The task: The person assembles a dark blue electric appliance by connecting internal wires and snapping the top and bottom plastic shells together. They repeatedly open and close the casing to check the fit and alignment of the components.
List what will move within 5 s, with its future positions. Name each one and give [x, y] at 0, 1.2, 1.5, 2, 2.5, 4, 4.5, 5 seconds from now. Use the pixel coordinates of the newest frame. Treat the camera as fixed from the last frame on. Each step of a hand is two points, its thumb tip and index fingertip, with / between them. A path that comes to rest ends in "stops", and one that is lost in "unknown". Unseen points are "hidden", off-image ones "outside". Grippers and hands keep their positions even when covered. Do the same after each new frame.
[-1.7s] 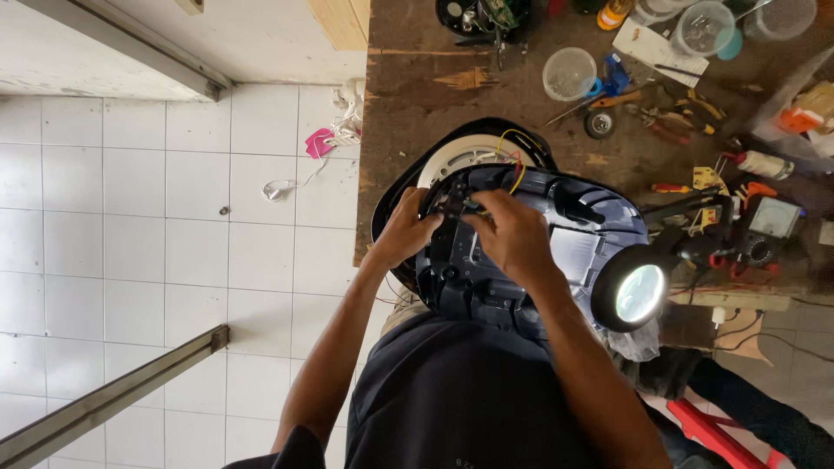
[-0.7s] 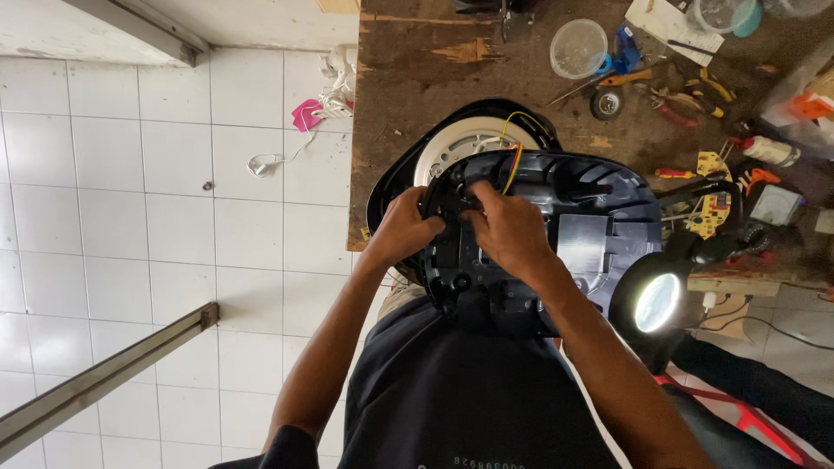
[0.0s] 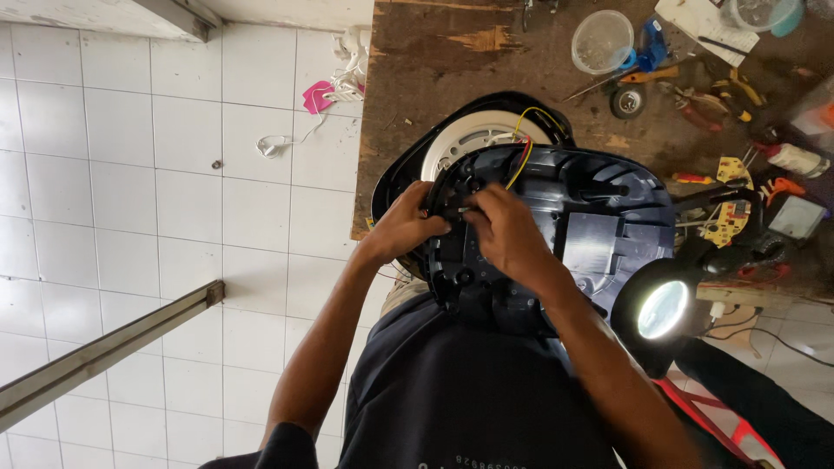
dark blue plastic bottom shell: [547, 240] [552, 242] [555, 239] [556, 238] [549, 237] [477, 252] [477, 247] [480, 238]
small black power socket with wires: [455, 208] [460, 200] [460, 196] [458, 201] [461, 202] [413, 186] [421, 186] [436, 171]
left hand: [448, 235]/[446, 205] [453, 206]/[446, 202] [449, 214]/[444, 203] [448, 209]/[445, 198] [456, 207]/[453, 203] [413, 246]/[422, 232] [422, 227]/[423, 211] [402, 202]/[431, 173]
right hand: [468, 220]/[467, 216] [463, 217]/[471, 203] [467, 215]/[466, 210] [472, 219]/[463, 210] [479, 353]/[498, 310] [484, 386]/[458, 337] [486, 397]/[483, 352] [506, 390]/[501, 368]

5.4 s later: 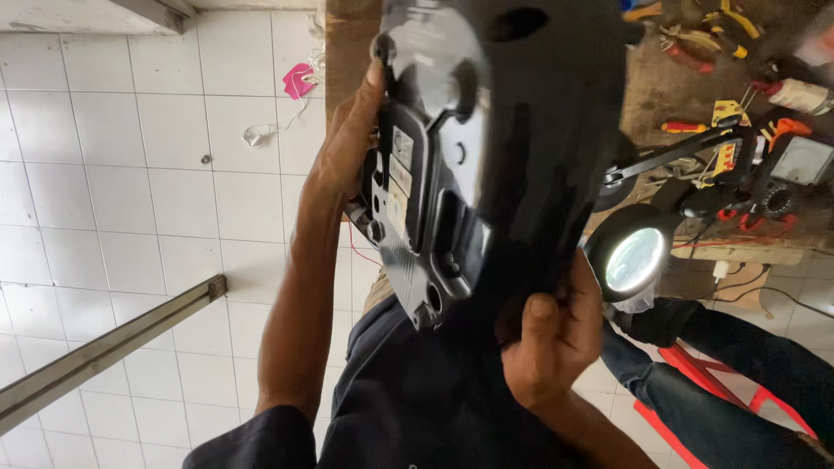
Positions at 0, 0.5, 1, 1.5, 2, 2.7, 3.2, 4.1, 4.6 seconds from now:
dark blue plastic bottom shell: [485, 156] [455, 141] [447, 142] [446, 155] [455, 147] [465, 154] [458, 153] [465, 144] [450, 147]
black rice cooker body with handle: [448, 105] [448, 105] [448, 105] [448, 105] [448, 105] [448, 105] [448, 105] [448, 105] [460, 144]
left hand: [373, 72]/[410, 93] [448, 101]/[407, 67] [430, 101]/[405, 83] [435, 111]/[396, 113] [446, 90]/[413, 81] [460, 101]/[418, 71] [412, 118]/[388, 110] [392, 175]/[361, 172] [342, 201]/[340, 192]
right hand: [543, 304]/[564, 247] [496, 243]/[488, 225] [462, 227]/[479, 214] [471, 220]/[520, 212] [486, 209]/[528, 202] [486, 221]/[531, 213] [482, 223]/[519, 209] [519, 169]/[573, 128] [525, 163]/[569, 128]

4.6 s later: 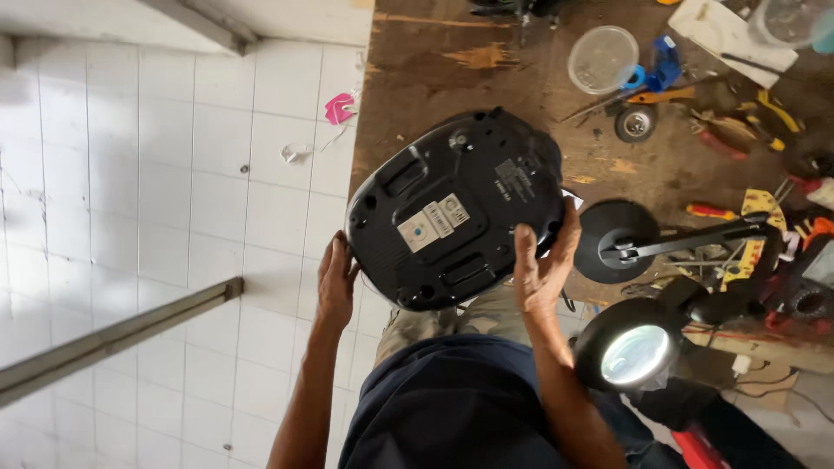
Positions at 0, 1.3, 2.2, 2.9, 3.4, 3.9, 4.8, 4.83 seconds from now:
dark blue plastic bottom shell: [453, 208] [428, 215] [432, 233] [435, 246] [439, 253] [436, 236] [443, 223] [444, 225]
black rice cooker body with handle: [463, 208] [456, 207] [456, 217] [462, 263] [468, 271] stops
left hand: [343, 246]/[346, 234] [416, 320]/[351, 269] [433, 315]/[354, 287] [426, 311]/[352, 286] [424, 330]/[359, 284] [361, 243]/[346, 196] [455, 183]/[438, 127] [456, 184]/[441, 129]
right hand: [523, 236]/[574, 207] [500, 226]/[550, 199] [531, 268]/[546, 201] [529, 253]/[548, 190] [528, 259]/[546, 201] [522, 247]/[532, 181] [534, 252]/[541, 186] [535, 252]/[542, 187]

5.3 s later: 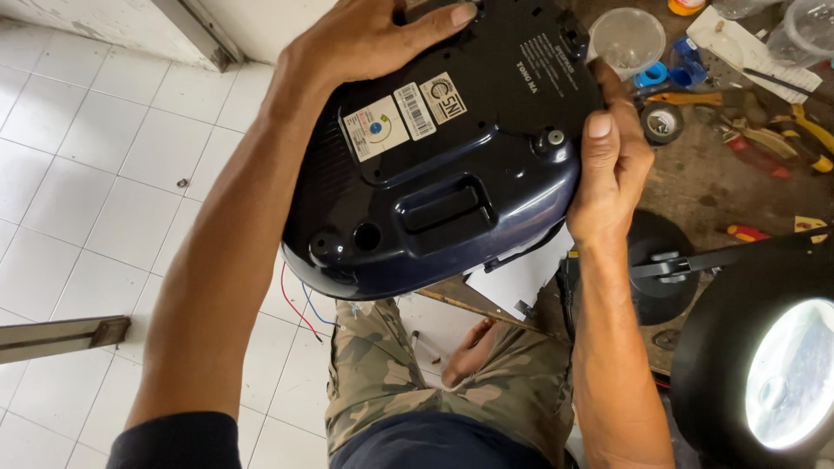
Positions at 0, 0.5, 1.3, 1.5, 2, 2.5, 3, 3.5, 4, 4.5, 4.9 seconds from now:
dark blue plastic bottom shell: [435, 137] [433, 139] [437, 140] [423, 143] [426, 144] [426, 141] [414, 136] [437, 140] [434, 133] [429, 135] [424, 138]
black rice cooker body with handle: [469, 271] [469, 271] [469, 271] [469, 271] [469, 271] [469, 271] [469, 271] [469, 271] [469, 271] [469, 271] [450, 264]
left hand: [467, 16]/[432, 12] [462, 13]/outside [439, 23]/[410, 5] [314, 51]/[300, 94] [281, 146]/[252, 81] [306, 122]/[309, 103] [300, 126]/[298, 103] [424, 27]/[409, 54] [425, 14]/[370, 65] [401, 17]/[375, 50] [249, 159]/[319, 154]
right hand: [605, 126]/[601, 68] [587, 119]/[599, 73] [469, 162]/[502, 106] [466, 167]/[501, 107] [474, 162]/[507, 102] [530, 138]/[569, 77] [498, 150]/[526, 90] [542, 72]/[571, 43] [559, 68]/[566, 55] [562, 69]/[558, 45] [614, 62]/[566, 81]

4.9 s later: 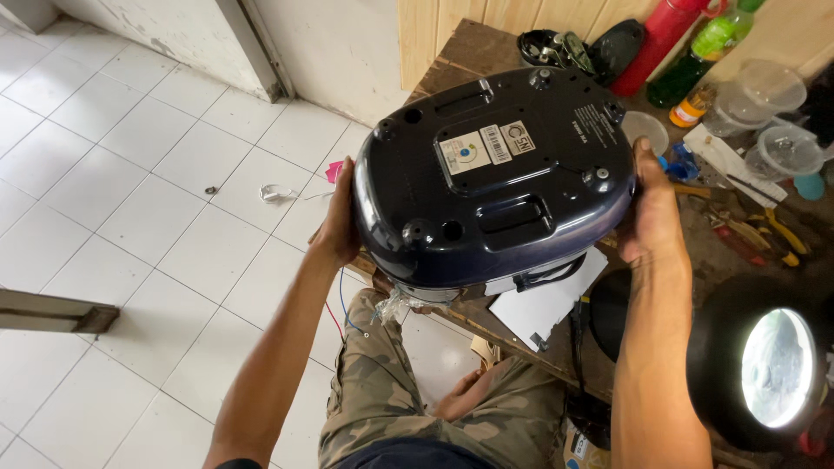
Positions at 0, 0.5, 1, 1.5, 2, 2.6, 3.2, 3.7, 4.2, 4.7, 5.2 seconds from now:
dark blue plastic bottom shell: [493, 173] [529, 200] [523, 211] [541, 236] [553, 276] [553, 294] [549, 293] [563, 289] [547, 292] [548, 270] [549, 306]
black rice cooker body with handle: [489, 283] [513, 92] [528, 95] [529, 130] [520, 187] [509, 205] [506, 205] [513, 207] [521, 207] [511, 196] [525, 198]
left hand: [352, 161]/[394, 173] [364, 151]/[392, 122] [386, 128]/[387, 90] [443, 207]/[429, 104] [460, 300]/[458, 181] [447, 309]/[449, 215] [437, 313]/[435, 225] [436, 328]/[433, 217] [577, 189]/[559, 108] [571, 159]/[567, 108] [561, 148]/[559, 105]
right hand: [650, 144]/[609, 153] [683, 221]/[680, 230] [670, 217]/[661, 217] [653, 242]/[632, 228] [672, 261]/[647, 239] [654, 279]/[638, 270] [640, 275]/[636, 287] [591, 352]/[664, 298] [557, 337]/[589, 282] [560, 305]/[575, 256] [621, 328]/[693, 292]

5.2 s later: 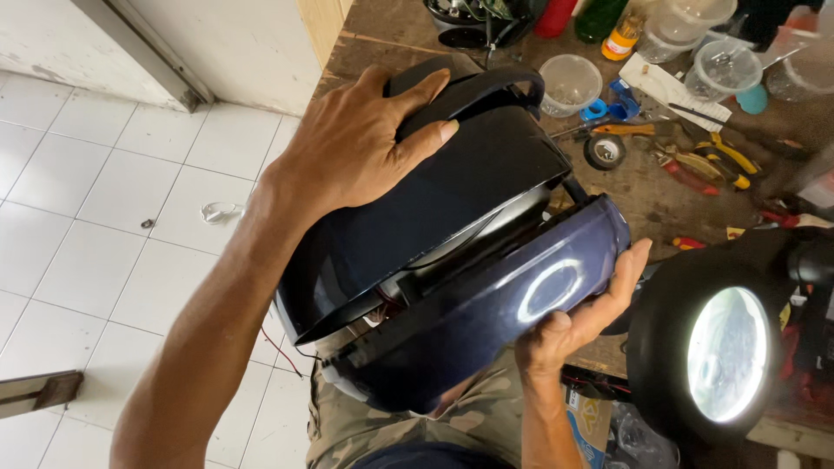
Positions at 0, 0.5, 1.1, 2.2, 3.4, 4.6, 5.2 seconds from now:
dark blue plastic bottom shell: [482, 313] [461, 290] [459, 266] [426, 226] [476, 310] [503, 329] [501, 330]
black rice cooker body with handle: [424, 202] [426, 196] [417, 186] [341, 134] [334, 175] [375, 174] [383, 168]
left hand: [450, 133]/[445, 76] [454, 137]/[451, 79] [445, 119]/[442, 69] [343, 342]/[291, 197] [261, 247]/[269, 187] [245, 247]/[266, 186] [252, 246]/[267, 185]
right hand: [558, 327]/[631, 263] [515, 301]/[603, 229] [514, 278]/[591, 214] [481, 226]/[556, 153] [526, 316]/[610, 263] [569, 354]/[654, 293] [565, 354]/[613, 294]

